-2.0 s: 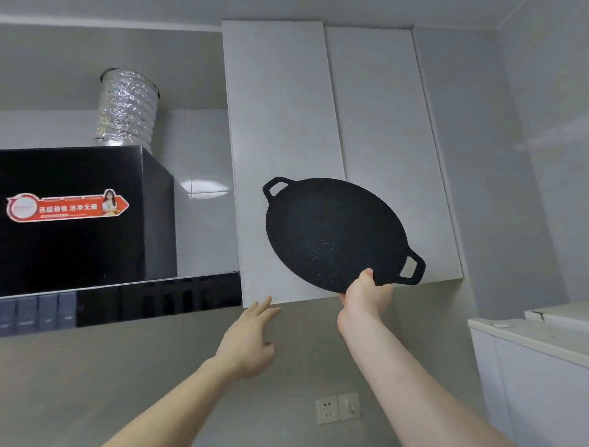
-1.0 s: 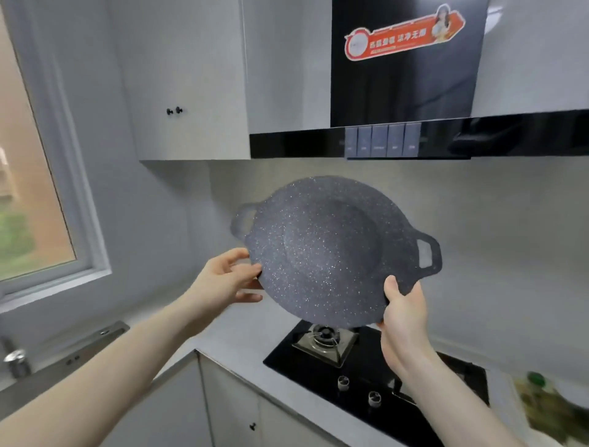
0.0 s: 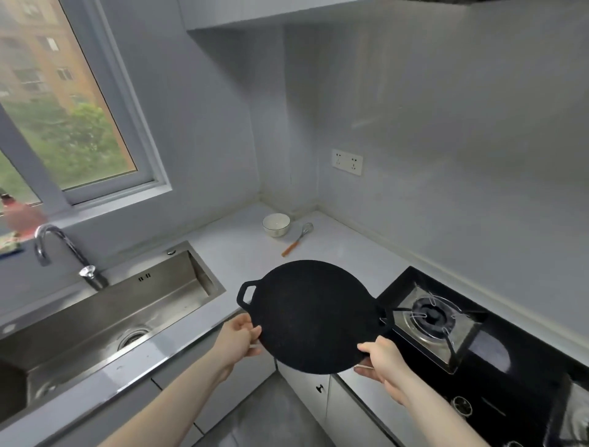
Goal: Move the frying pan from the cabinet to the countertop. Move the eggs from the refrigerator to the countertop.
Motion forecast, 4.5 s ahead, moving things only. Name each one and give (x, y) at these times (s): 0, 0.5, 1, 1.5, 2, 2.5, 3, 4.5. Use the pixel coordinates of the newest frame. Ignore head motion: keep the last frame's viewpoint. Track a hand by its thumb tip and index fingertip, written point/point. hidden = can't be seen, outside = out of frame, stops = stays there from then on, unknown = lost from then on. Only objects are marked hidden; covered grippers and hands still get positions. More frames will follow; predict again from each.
black round frying pan: (313, 316) (315, 311) (323, 306) (337, 298) (347, 281) (347, 276) (355, 271) (355, 271)
left hand: (256, 331)/(261, 324) (266, 299)/(272, 295) (278, 276)/(279, 276) (296, 266)/(295, 264) (306, 255)/(309, 254) (305, 252)/(311, 249) (291, 262)/(302, 257) outside
right hand: (361, 350)/(357, 344) (338, 322)/(338, 322) (333, 306)/(338, 303) (340, 299)/(340, 295) (348, 276)/(349, 275) (345, 269)/(349, 270) (329, 279)/(338, 276) outside

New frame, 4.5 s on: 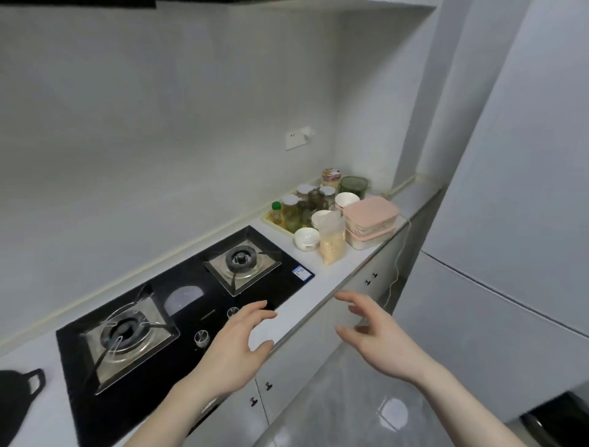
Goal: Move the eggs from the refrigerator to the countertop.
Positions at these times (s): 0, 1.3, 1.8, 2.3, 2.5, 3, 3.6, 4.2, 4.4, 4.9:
white refrigerator door: (525, 175) (525, 175) outside (569, 103) (575, 118) outside outside stops
left hand: (271, 339)/(277, 311) (491, 159)/(478, 141) (483, 159)/(477, 148) (461, 172)/(469, 171) (460, 179)/(467, 184) (462, 167)/(483, 176) (483, 190)/(502, 196) outside outside outside
right hand: (338, 326)/(335, 295) (523, 213)/(526, 196) (494, 215)/(494, 201) (442, 223)/(438, 213) (420, 229)/(415, 220) (424, 238)/(435, 228) (487, 244)/(497, 237) outside outside outside

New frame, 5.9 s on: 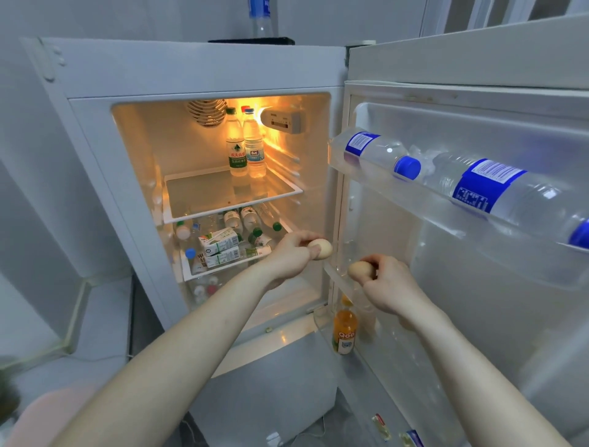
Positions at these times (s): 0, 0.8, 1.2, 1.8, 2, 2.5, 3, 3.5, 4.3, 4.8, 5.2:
light brown egg: (320, 249) outside hidden hidden hidden hidden hidden hidden hidden hidden hidden
brown egg: (361, 271) (64, 425) outside hidden hidden hidden hidden hidden hidden hidden hidden
left hand: (317, 248)/(324, 238) outside unknown
right hand: (359, 274)/(360, 264) (79, 428)/(57, 415) outside unknown

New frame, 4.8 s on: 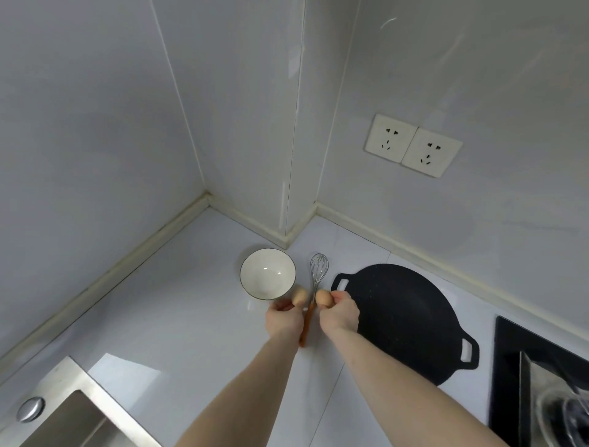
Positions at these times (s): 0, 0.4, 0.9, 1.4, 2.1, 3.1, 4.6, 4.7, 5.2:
left hand: (302, 303)/(293, 302) (299, 308)/(291, 308) (294, 352)/(287, 343) (348, 417)/(352, 392) unknown
right hand: (325, 304)/(331, 294) (328, 314)/(338, 298) (340, 366)/(346, 338) outside/(417, 417) unknown

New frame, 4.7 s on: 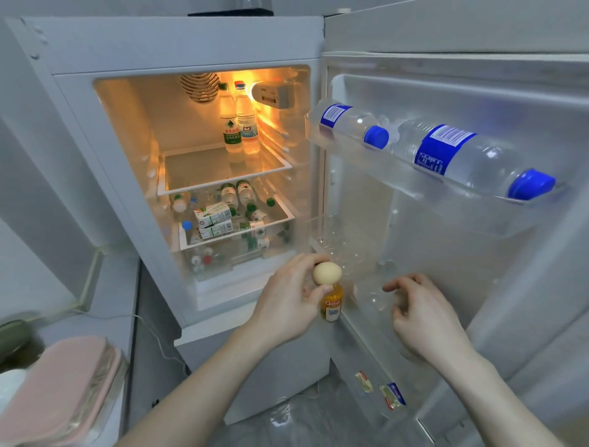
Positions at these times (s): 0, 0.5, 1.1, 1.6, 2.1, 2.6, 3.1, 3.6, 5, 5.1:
yellowish tan egg: (327, 273) (277, 310) outside hidden hidden hidden hidden hidden hidden hidden
pale cream egg: (401, 299) (393, 300) (292, 396) hidden hidden hidden hidden hidden hidden hidden
left hand: (332, 285)/(332, 261) (285, 319)/(282, 292) outside/(200, 442) unknown
right hand: (401, 308)/(385, 292) (392, 304)/(377, 293) (285, 401)/(271, 397) unknown

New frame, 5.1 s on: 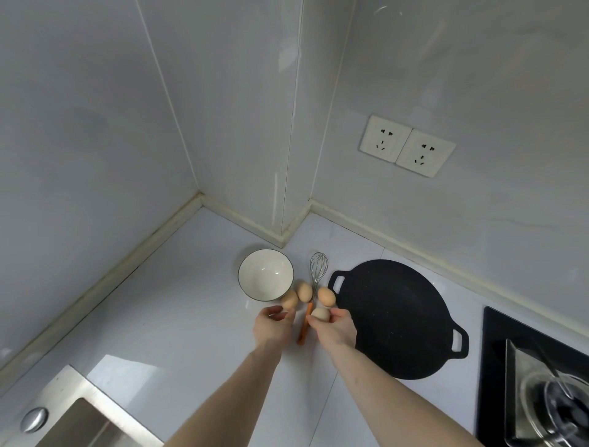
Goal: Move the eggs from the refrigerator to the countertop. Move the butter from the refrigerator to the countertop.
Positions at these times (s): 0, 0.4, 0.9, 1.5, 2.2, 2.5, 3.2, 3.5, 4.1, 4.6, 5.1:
pale cream egg: (320, 315) (322, 319) (325, 327) (319, 315) (318, 320) (318, 320) (318, 320) hidden hidden hidden hidden
left hand: (294, 309)/(283, 311) (288, 327)/(279, 322) (280, 368)/(281, 349) (277, 364)/(282, 346) (273, 364)/(279, 345) (280, 371)/(288, 349) outside unknown
right hand: (308, 315)/(327, 311) (313, 326)/(333, 314) (335, 368)/(345, 341) (323, 342)/(319, 312) (327, 348)/(327, 317) (342, 369)/(343, 332) outside unknown

